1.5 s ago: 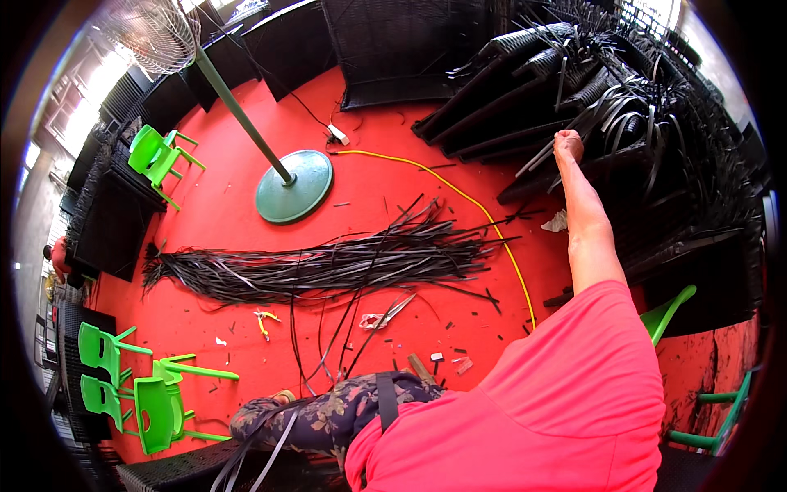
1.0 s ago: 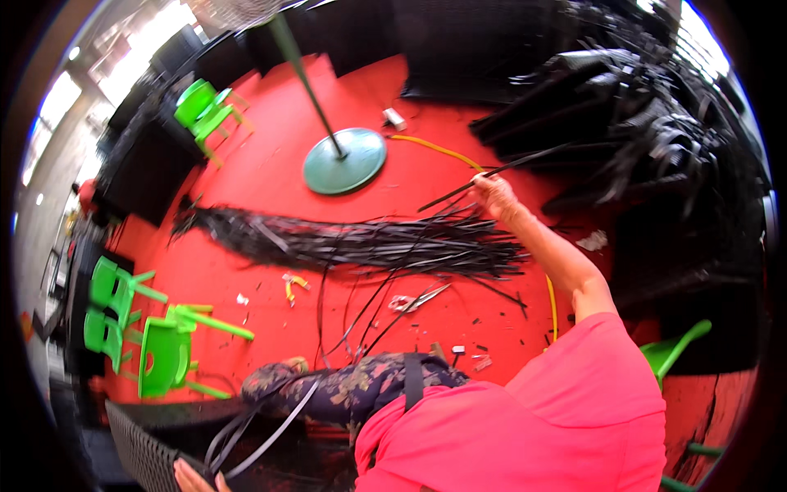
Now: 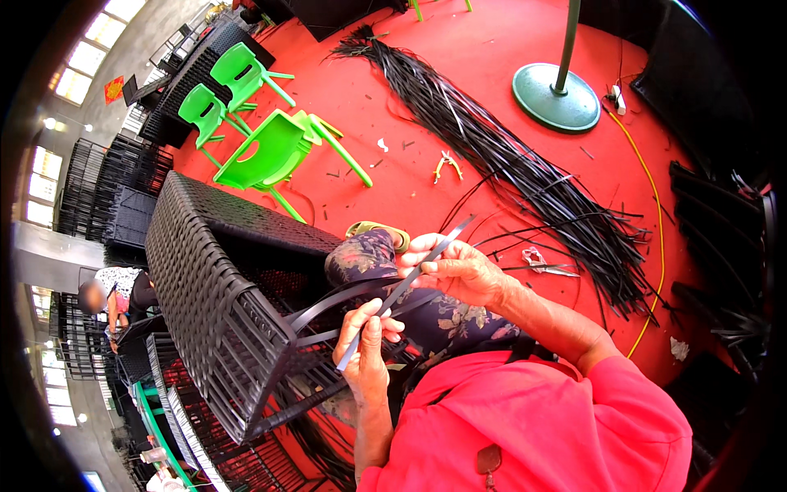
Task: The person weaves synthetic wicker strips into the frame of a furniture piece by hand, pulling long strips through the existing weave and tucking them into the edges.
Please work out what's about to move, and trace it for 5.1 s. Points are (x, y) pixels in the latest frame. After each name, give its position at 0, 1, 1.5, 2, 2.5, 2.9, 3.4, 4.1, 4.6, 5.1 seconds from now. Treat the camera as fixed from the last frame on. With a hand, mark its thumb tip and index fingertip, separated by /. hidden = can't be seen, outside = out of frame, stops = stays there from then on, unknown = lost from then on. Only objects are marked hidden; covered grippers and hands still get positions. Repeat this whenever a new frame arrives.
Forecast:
long dark synthetic wicker strip: (406, 283) (382, 321) (392, 328) (398, 344) (410, 347) (419, 348) (434, 357) (440, 356) (382, 282) (300, 303)
left hand: (373, 319)/(375, 303) (312, 361)/(350, 358) (335, 365)/(364, 366) (385, 346)/(389, 357) (399, 355)/(402, 362) (416, 353)/(403, 354) (421, 352)/(432, 370) (430, 365)/(431, 364) (315, 411)/(293, 407) (260, 338)/(239, 318)
right hand: (431, 265)/(413, 247) (436, 249)/(415, 265) (431, 277)/(424, 309) (424, 347)/(400, 340) (427, 338)/(411, 336) (425, 341)/(423, 338) (437, 351)/(440, 356) (445, 351)/(446, 353) (396, 269)/(398, 274) (310, 288)/(303, 297)

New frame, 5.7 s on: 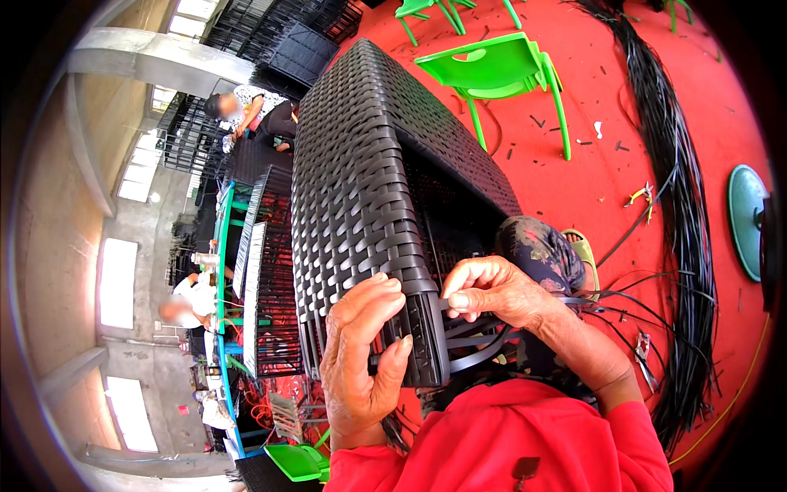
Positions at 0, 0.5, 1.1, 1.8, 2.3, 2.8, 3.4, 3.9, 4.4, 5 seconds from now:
dark woven wicker furniture frame: (381, 203) (386, 204) (388, 198) (373, 208) (368, 203) (364, 206) (370, 202) (383, 203) stops
long dark synthetic wicker strip: (443, 304) (446, 297) (460, 293) (413, 308) (444, 288) (426, 282) (464, 282) (511, 244) (403, 156) (507, 193)
left hand: (413, 335)/(397, 299) (420, 335)/(400, 300) (406, 316)/(421, 291) (387, 308)/(372, 299) (413, 309)/(408, 286) (404, 308)/(400, 279) (391, 316)/(424, 295) (394, 310)/(417, 293) (379, 234)/(398, 258) (360, 276)/(384, 290)
right hand: (456, 298)/(444, 299) (461, 290)/(446, 294) (467, 299)/(460, 279) (444, 302)/(451, 318) (456, 277)/(498, 290) (437, 294)/(443, 274) (474, 293)/(469, 279) (556, 206)/(549, 188) (498, 125)/(472, 78) (439, 280)/(444, 303)

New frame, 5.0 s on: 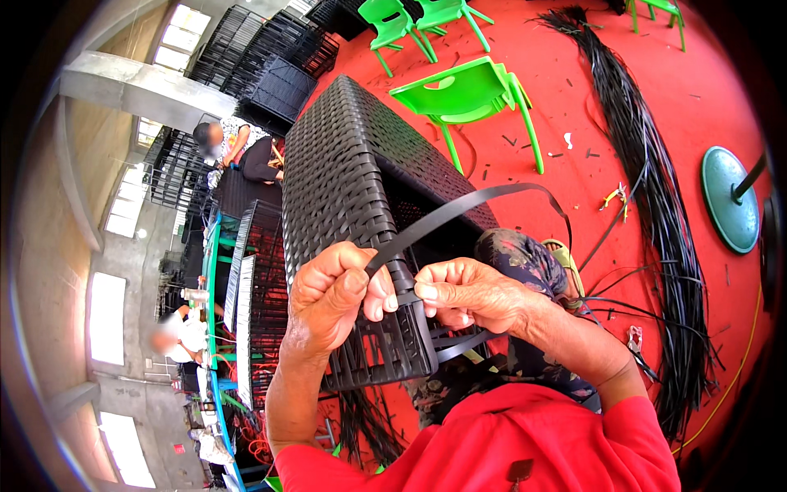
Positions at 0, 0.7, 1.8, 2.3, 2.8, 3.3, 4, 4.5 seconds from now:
dark woven wicker furniture frame: (366, 215) (365, 213) (359, 228) (339, 230) (339, 243) stops
long dark synthetic wicker strip: (473, 199) (451, 191) (450, 204) (465, 214) (649, 240) (391, 247) (383, 271) (402, 292)
left hand: (353, 275)/(374, 291) (334, 254)/(356, 283) (346, 251)/(363, 281) (335, 238)/(364, 257) (354, 254)/(378, 215) (233, 280)/(256, 271) (299, 276)/(339, 268) (388, 308)/(386, 281)
right hand: (423, 283)/(429, 306) (422, 289)/(423, 309) (636, 141)/(615, 128) (711, 316)/(707, 313) (557, 214)/(516, 167) (589, 206)/(557, 188) (469, 290)/(459, 271) (446, 288)/(433, 278)

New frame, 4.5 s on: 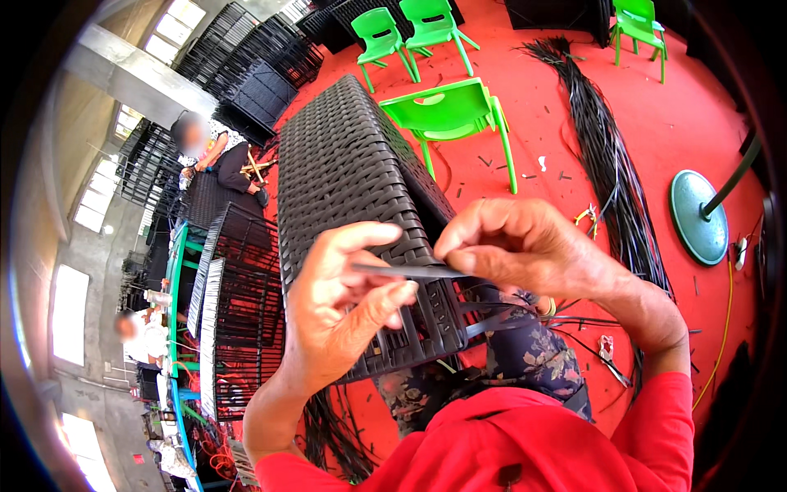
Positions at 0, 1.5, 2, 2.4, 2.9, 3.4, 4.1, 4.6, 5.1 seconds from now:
long dark synthetic wicker strip: (418, 271) (458, 268) (456, 268) (442, 271) (437, 273) stops
left hand: (404, 285)/(400, 261) (403, 300)/(398, 282) (404, 299)/(399, 281) (404, 300)/(400, 283) (406, 301)/(402, 288) (406, 300)/(405, 285) (406, 296)/(400, 287) (402, 298)/(397, 281) (400, 293)/(402, 284)
right hand: (462, 265)/(447, 257) (518, 272)/(493, 261) (521, 272)/(490, 259) (507, 268)/(479, 259) (495, 270)/(472, 260) (487, 269)/(473, 257) (468, 274)/(455, 268) stops

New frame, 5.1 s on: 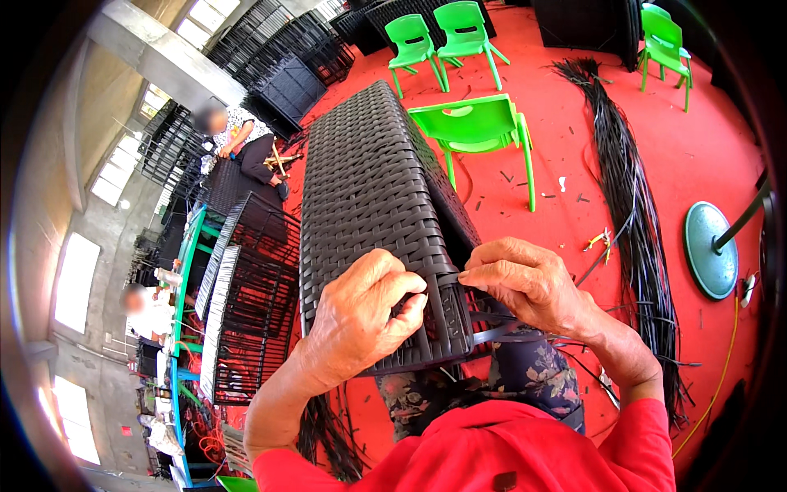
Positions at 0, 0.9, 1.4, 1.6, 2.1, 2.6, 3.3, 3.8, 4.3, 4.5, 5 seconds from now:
dark woven wicker furniture frame: (375, 215) (377, 224) (377, 224) (377, 224) (377, 224) (372, 221) (360, 236) (348, 238) (358, 239) stops
long dark synthetic wicker strip: (448, 279) (435, 286) (411, 287) (401, 287) (369, 297) (406, 283) (401, 293) (339, 307) (372, 301) stops
left hand: (415, 296)/(419, 286) (375, 294)/(385, 272) (349, 307)/(359, 287) (335, 304)/(340, 289) (369, 312)/(357, 302) (398, 313)/(404, 294) (394, 308)/(385, 303) (323, 308)/(328, 303) (361, 324)/(363, 306) (361, 322)/(366, 302) (365, 318)/(364, 303)
right hand: (485, 287)/(468, 277) (477, 295)/(469, 273) (492, 290)/(484, 260) (475, 264)/(465, 233) (389, 303)/(390, 291) (416, 298)/(410, 268) (419, 285)/(414, 276) (369, 306)/(366, 294) (390, 305)/(381, 281) (397, 299)/(383, 283) (396, 299)/(392, 290)

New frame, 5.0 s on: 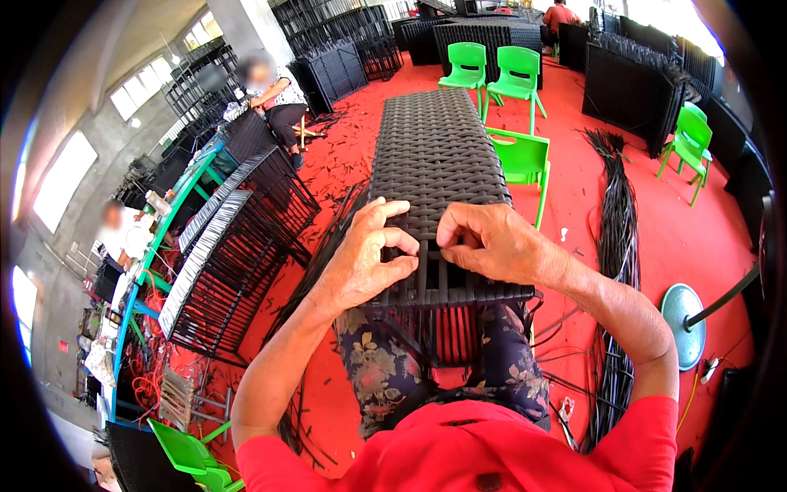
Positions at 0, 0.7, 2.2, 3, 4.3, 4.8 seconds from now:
dark woven wicker furniture frame: (437, 197) (416, 194) (401, 201) (409, 207) (339, 199) (339, 199)
long dark synthetic wicker strip: (430, 255) (382, 247) (384, 260) (408, 268) (310, 252) (359, 256)
left hand: (409, 268)/(412, 255) (338, 240)/(343, 242) (352, 274)/(357, 283) (374, 281)/(379, 291) (297, 254)/(301, 251) (381, 284)/(369, 270)
right hand: (454, 252)/(453, 243) (418, 225)/(413, 224) (424, 240)/(421, 233) (453, 227)/(454, 226) (321, 245)/(331, 253) (351, 236)/(348, 230)

